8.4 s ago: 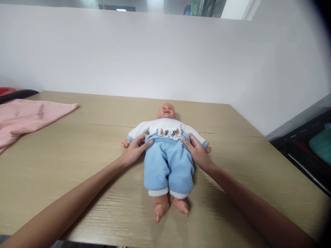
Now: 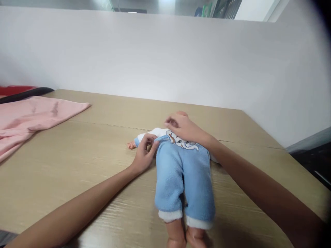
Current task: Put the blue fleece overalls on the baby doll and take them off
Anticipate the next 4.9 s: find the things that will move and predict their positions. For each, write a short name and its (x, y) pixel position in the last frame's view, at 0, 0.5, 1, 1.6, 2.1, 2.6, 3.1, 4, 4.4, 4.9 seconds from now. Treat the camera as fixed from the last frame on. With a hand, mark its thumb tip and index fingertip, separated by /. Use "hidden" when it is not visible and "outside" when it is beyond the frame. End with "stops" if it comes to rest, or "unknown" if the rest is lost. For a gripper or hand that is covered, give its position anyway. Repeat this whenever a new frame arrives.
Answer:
blue fleece overalls: (184, 172) (184, 173) (183, 173) (180, 168) (179, 167) (181, 168) (181, 168) (181, 170) (177, 169) (176, 170)
left hand: (158, 140)/(158, 141) (158, 144)/(158, 145) (151, 137)/(152, 137) (162, 128)/(159, 131) (170, 124)/(169, 125) (169, 129)/(168, 129) (204, 141)/(201, 137) (216, 140)/(211, 138) (205, 136)/(199, 138) (195, 131)/(197, 128)
right hand: (166, 125)/(166, 126) (156, 132)/(149, 129) (164, 133)/(159, 132) (174, 135)/(178, 131) (178, 132)/(182, 131) (199, 140)/(199, 137) (220, 159)/(223, 149) (206, 151)/(198, 143) (212, 139)/(205, 145) unknown

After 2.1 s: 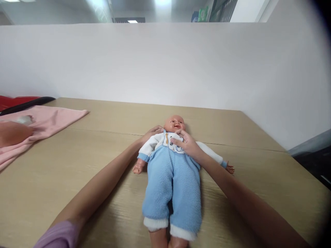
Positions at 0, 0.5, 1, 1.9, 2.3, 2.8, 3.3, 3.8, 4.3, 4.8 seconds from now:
left hand: (164, 129)/(164, 130) (163, 135)/(163, 134) (198, 147)/(196, 142) (207, 147)/(203, 144) (199, 141)/(193, 144) (188, 136)/(190, 133) (185, 138)/(189, 136) (185, 138)/(191, 135) (205, 152)/(202, 146) (200, 152)/(201, 149)
right hand: (169, 139)/(175, 137) (193, 146)/(193, 143) (215, 165)/(219, 154) (199, 157)/(191, 149) (205, 144)/(200, 151) unknown

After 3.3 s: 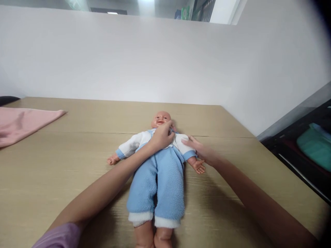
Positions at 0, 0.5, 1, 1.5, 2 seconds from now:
left hand: (171, 133)/(175, 131) (171, 133)/(176, 130) (188, 144)/(186, 140) (185, 145)/(185, 142) (187, 149)/(188, 138)

